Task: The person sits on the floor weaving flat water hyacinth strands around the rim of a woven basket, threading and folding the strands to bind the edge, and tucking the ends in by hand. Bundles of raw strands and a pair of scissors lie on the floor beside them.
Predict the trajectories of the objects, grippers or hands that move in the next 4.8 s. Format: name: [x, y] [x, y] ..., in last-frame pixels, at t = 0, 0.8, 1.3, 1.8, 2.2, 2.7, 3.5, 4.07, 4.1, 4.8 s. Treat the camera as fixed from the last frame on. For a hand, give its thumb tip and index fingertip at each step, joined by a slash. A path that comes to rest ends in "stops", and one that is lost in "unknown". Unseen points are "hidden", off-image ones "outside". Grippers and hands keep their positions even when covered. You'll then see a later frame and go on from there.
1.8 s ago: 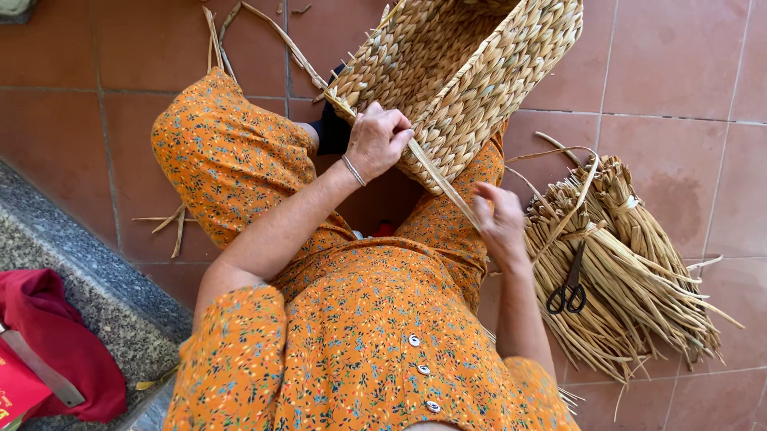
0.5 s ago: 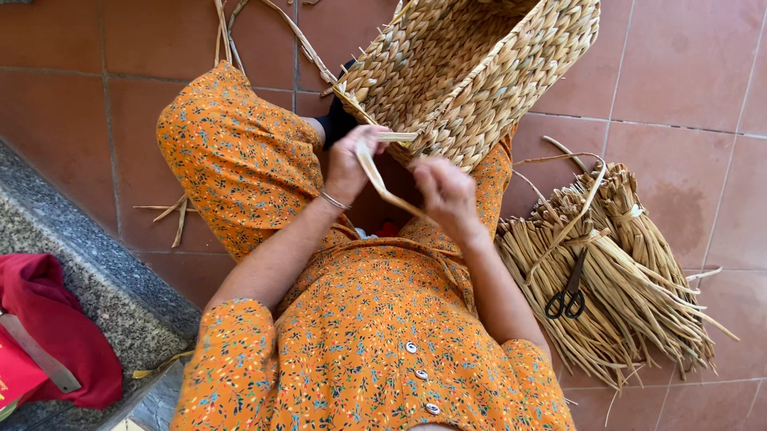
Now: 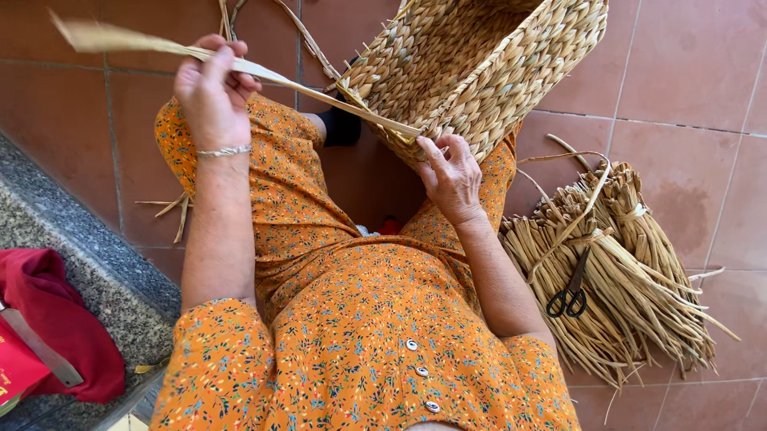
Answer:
flat water hyacinth strand: [240, 66] [290, 92] [315, 105] [321, 89] [323, 86] [319, 77] [489, 226] [455, 196] [455, 196] [390, 205]
right hand: [424, 163]/[422, 137] [422, 163]/[423, 140] [422, 164]/[424, 139] [422, 161]/[425, 138] [421, 148]/[428, 137] [433, 143]/[435, 146] [541, 290]/[550, 291] [435, 176]/[444, 183] [434, 178]/[444, 187] [389, 216]/[395, 209]

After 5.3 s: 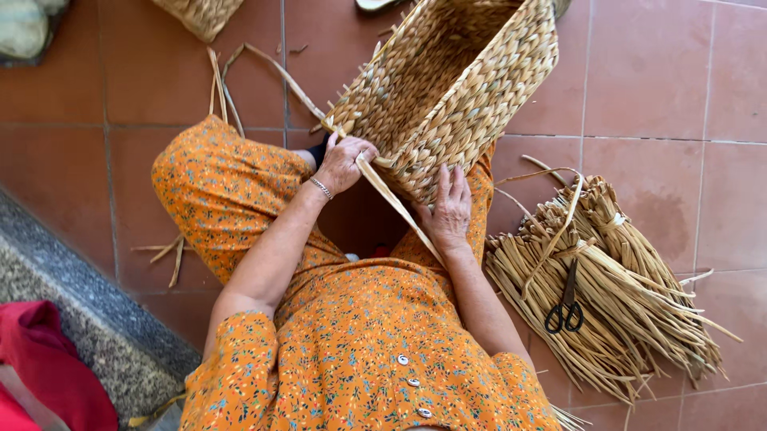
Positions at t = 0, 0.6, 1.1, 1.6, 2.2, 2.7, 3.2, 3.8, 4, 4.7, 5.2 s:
small rectangular woven basket: [443, 98] [431, 123] [402, 150] [404, 149] [404, 148] [402, 145] [404, 145] stops
flat water hyacinth strand: [389, 198] [439, 189] [386, 87] [355, 35] [370, 23] [502, 19] [512, 21] [519, 21] [531, 16] [507, 203] [507, 210]
left hand: [376, 149]/[377, 153] [461, 160]/[469, 155] [407, 87]/[427, 92] outside outside [482, 127]/[481, 116] [492, 140]/[488, 123] [499, 143]/[497, 136] [500, 144]/[499, 140] [497, 156]/[510, 130] [498, 154]/[505, 140]
right hand: [418, 205]/[446, 166] [506, 195]/[520, 174] [502, 198]/[508, 174] [500, 178]/[518, 149] [500, 156]/[505, 148] [498, 155]/[507, 150] [501, 155]/[517, 154] [498, 165]/[514, 153] [502, 161]/[515, 154] [524, 283]/[525, 288] [483, 290]/[489, 281]

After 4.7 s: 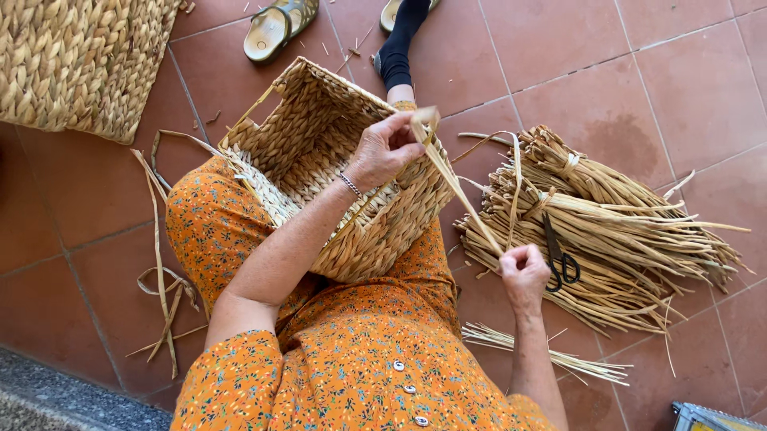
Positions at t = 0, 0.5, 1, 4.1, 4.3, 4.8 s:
flat water hyacinth strand: [455, 186] [450, 195] [454, 205] [381, 67] [390, 46] [413, 45]
left hand: [423, 148]/[424, 120] [421, 147]/[422, 131] [424, 149]/[415, 146] [395, 109]/[395, 109] [409, 123]/[403, 112] [424, 135]/[412, 114]
right hand: [506, 253]/[509, 258] [474, 272]/[478, 262] [445, 180]/[442, 196] [604, 331]/[629, 330] [459, 144]/[464, 131] [429, 142]/[444, 134]

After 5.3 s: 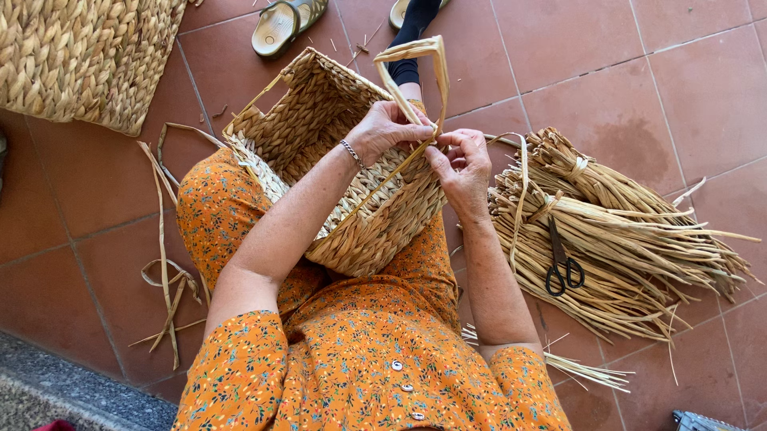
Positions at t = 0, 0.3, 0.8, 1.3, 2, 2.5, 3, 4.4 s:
flat water hyacinth strand: [419, 48] [430, 76] [445, 186] [441, 175] [443, 200] [397, 159] [305, 89] [363, 103]
left hand: [430, 132]/[426, 126] [425, 138]/[423, 127] [426, 138]/[423, 135] [426, 151]/[421, 142] [428, 149]/[425, 139] [404, 121]/[410, 117] [276, 67]/[285, 69] [415, 140]/[416, 130]
right hand: [430, 149]/[439, 142] [452, 164]/[454, 167] [468, 264]/[475, 268] [458, 195]/[459, 179] [434, 191]/[438, 207] [443, 144]/[448, 128] [423, 155]/[441, 124] [426, 154]/[446, 127]

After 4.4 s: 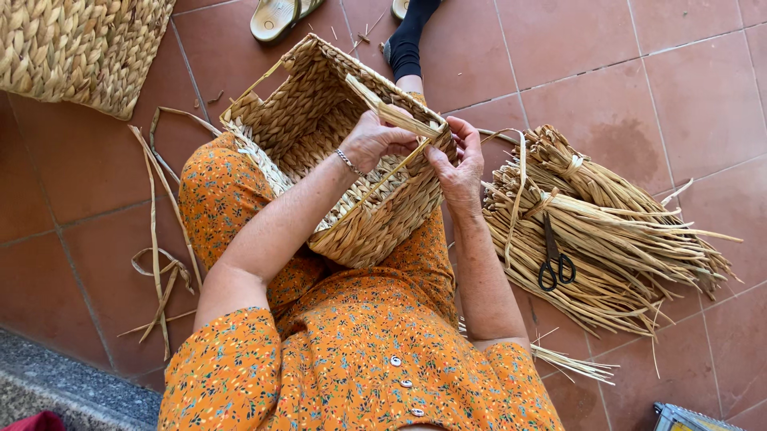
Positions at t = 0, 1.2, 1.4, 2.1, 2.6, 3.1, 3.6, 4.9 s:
flat water hyacinth strand: [366, 93] [417, 123] [436, 176] [439, 202] [431, 204] [427, 201] [438, 204] [334, 64]
left hand: [416, 133]/[418, 123] [421, 131]/[420, 132] [422, 133]/[418, 133] [424, 134]/[423, 139] [422, 140]/[413, 140] [426, 137]/[418, 136] [415, 156]/[409, 147] [294, 19]/outside
right hand: [427, 147]/[447, 120] [443, 170]/[447, 173] [457, 240]/[462, 241] [451, 266]/[453, 246] [420, 179]/[425, 194] [421, 183]/[426, 200] [438, 162]/[428, 180] [418, 146]/[428, 116]

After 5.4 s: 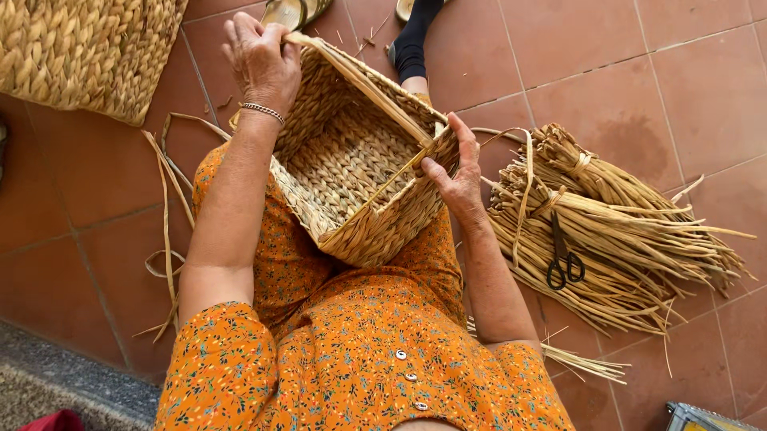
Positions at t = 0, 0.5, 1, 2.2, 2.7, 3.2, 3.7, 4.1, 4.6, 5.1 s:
flat water hyacinth strand: [342, 69] [374, 99] [376, 94] [436, 193] [445, 212] [442, 231] [433, 232] [433, 227] [406, 191] [350, 147]
left hand: [294, 38]/[286, 35] [407, 138]/[406, 131] [416, 149]/[407, 131] [424, 146]/[425, 141] [427, 149]/[425, 148] [426, 154]/[415, 155] [429, 157]/[419, 157] [420, 174]/[415, 158] [417, 145]/[412, 150] [396, 113]/[395, 122]
right hand: [426, 162]/[453, 114] [429, 160]/[455, 117] [429, 160]/[455, 127] [465, 261]/[469, 263] [468, 284]/[472, 265] [428, 196]/[434, 213] [427, 207]/[436, 225] [426, 213]/[431, 234] [431, 151]/[428, 136] [416, 151]/[421, 142]

